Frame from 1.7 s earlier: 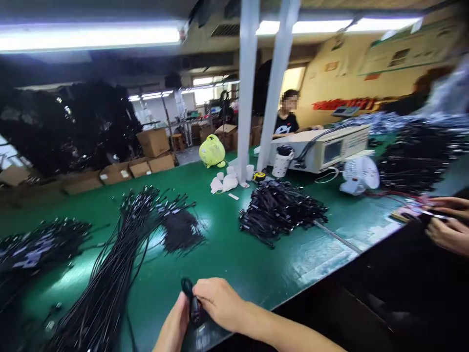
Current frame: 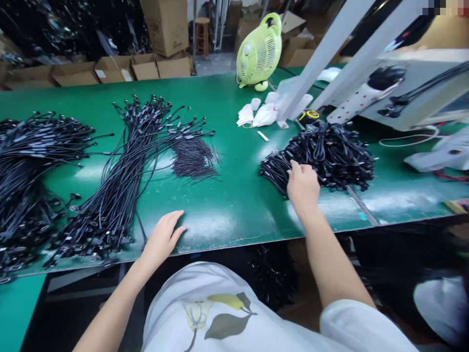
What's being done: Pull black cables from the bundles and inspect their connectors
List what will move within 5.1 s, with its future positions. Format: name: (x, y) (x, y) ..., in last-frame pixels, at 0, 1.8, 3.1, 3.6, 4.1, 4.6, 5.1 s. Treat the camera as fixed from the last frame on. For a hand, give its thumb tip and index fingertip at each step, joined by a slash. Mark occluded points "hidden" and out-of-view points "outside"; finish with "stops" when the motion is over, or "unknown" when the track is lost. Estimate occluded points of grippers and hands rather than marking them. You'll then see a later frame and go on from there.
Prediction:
black cable: hidden (57, 190) (209, 222) (201, 197) (200, 210) (200, 223) (202, 233)
left hand: (183, 228)/(183, 212) outside unknown
right hand: (286, 172)/(288, 164) (165, 104)/(167, 111) (213, 217)/(220, 215) (230, 218)/(225, 216) (207, 226)/(208, 212) (204, 208)/(205, 213) (203, 209)/(195, 208)

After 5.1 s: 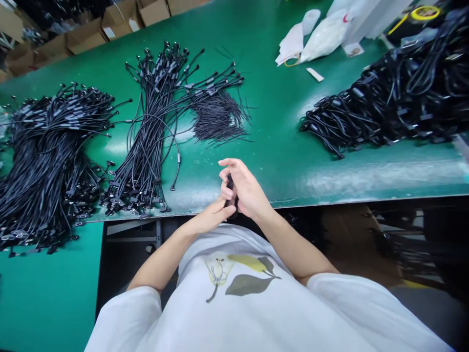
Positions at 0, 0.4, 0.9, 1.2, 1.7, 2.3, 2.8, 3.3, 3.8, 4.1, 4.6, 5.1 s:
black cable: (230, 193) (234, 199) (228, 186) (203, 175) (207, 174) (230, 209) (236, 206) (230, 199) (227, 195) (223, 178) (217, 176) (222, 184)
black twist tie: hidden hidden hidden hidden hidden hidden hidden hidden hidden (246, 133) (213, 183) hidden
left hand: (241, 209)/(238, 212) (237, 200)/(244, 209) (231, 186)/(233, 195) (204, 172)/(209, 177) (210, 176)/(215, 181) (235, 200)/(238, 207) (235, 204)/(234, 211) (231, 200)/(226, 209) (227, 196)/(224, 206) (218, 183)/(220, 193) (215, 182)/(218, 177) (219, 194)/(226, 191)
right hand: (231, 167)/(222, 167) (237, 161)/(225, 176) (234, 165)/(229, 163) (211, 195)/(212, 184) (215, 204)/(205, 200) (232, 208)/(229, 196) (238, 200)/(242, 201) (236, 196)/(240, 200) (225, 205)/(233, 198) (246, 138)/(248, 139) (223, 187)/(226, 185) (218, 203)/(216, 201)

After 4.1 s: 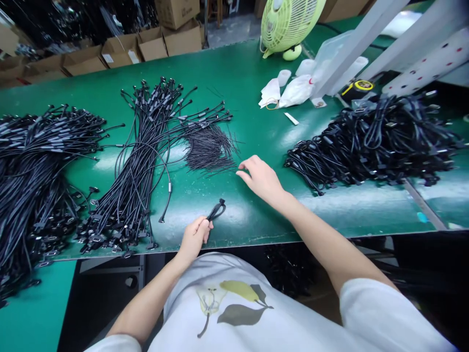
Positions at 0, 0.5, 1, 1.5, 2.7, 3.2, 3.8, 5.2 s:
black cable: (215, 212) (209, 214) (214, 221) (206, 236) (215, 228) (210, 218) (208, 211) (217, 204)
black twist tie: (236, 168) (204, 219) hidden hidden hidden hidden hidden hidden
left hand: (209, 218)/(211, 228) (207, 223)/(209, 213) (211, 231)/(217, 227) (211, 239)/(210, 245) unknown
right hand: (236, 173)/(237, 173) (215, 224)/(217, 222) (210, 244)/(208, 240) (199, 250)/(210, 243) (215, 220)/(219, 223) (219, 224)/(214, 221) (217, 222)/(220, 229) (211, 216)/(206, 205)

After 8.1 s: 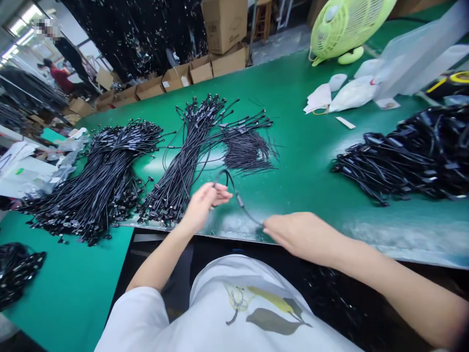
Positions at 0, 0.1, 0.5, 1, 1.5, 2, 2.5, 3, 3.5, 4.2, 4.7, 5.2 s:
black cable: (236, 194) (247, 205) (242, 199) (248, 210) (255, 214) (245, 217) (237, 209) (247, 213) (247, 214) (257, 224) (252, 231) (238, 204)
left hand: (217, 190)/(225, 192) (243, 212)/(248, 215) (233, 193)/(242, 206) (252, 219)/(250, 223) (263, 228)/(272, 226) (242, 217)/(244, 227) (242, 223)/(246, 224) (247, 225)/(253, 218) (249, 210)/(257, 221) (266, 222)/(260, 228) (256, 230)/(250, 239) (239, 208)/(240, 217)
right hand: (270, 223)/(273, 229) (260, 225)/(267, 234) (253, 186)/(252, 198) (256, 195)/(248, 202) (237, 209)/(245, 196) (242, 194)/(242, 187) (248, 192)/(238, 190) (247, 196)/(244, 195) (249, 191)/(243, 191) (256, 229)/(258, 219) (254, 231)/(261, 233) (281, 148)/(279, 150)

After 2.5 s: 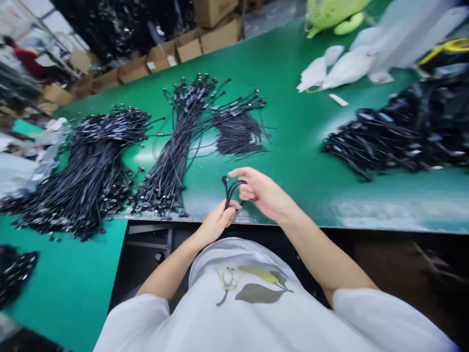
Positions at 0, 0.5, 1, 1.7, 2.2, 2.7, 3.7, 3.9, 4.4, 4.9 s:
black cable: (231, 193) (241, 196) (241, 197) (251, 206) (246, 213) (232, 188) (238, 181) (239, 190) (241, 200) (235, 194)
black twist tie: hidden hidden hidden hidden hidden (273, 124) (234, 192) stops
left hand: (236, 206)/(240, 207) (241, 208)/(247, 201) (243, 193)/(251, 204) (259, 203)/(253, 210) (249, 212)/(245, 221) (233, 192)/(234, 201) (232, 190)/(237, 182) (234, 196)/(242, 195) (242, 207)/(242, 208) (233, 184)/(243, 189)
right hand: (242, 174)/(231, 173) (241, 179)/(238, 178) (243, 174)/(237, 174) (250, 211)/(251, 202) (248, 213)/(254, 215) (275, 129)/(273, 131) (239, 194)/(237, 197) (236, 200)/(236, 198) (243, 203)/(247, 208) (236, 193)/(242, 201)

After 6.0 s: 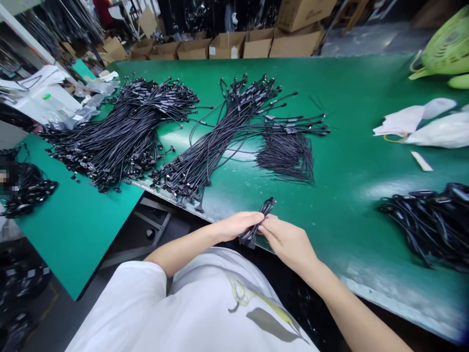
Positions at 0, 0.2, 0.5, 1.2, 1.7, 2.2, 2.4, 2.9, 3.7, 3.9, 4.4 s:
black cable: (258, 222) (271, 216) (258, 194) outside hidden hidden hidden hidden hidden hidden hidden
black cable: hidden hidden hidden hidden hidden (194, 125) (193, 122) (199, 45) (232, 102) (254, 122) (277, 205)
left hand: (266, 214)/(274, 227) (274, 217)/(273, 218) (263, 198)/(262, 205) (220, 175)/(215, 159) (210, 165)/(209, 158) (190, 146)/(191, 150) (196, 136)/(192, 141) (170, 82)/(172, 85) (146, 140)/(150, 150) (152, 141)/(152, 151) (254, 208)/(261, 216)
right hand: (263, 226)/(258, 232) (264, 222)/(260, 234) (285, 221)/(275, 222) outside outside (315, 196)/(307, 197) (287, 201)/(283, 201) (277, 192)/(271, 188) (349, 62)/(344, 70) (378, 120)/(388, 120) (318, 199)/(323, 200)

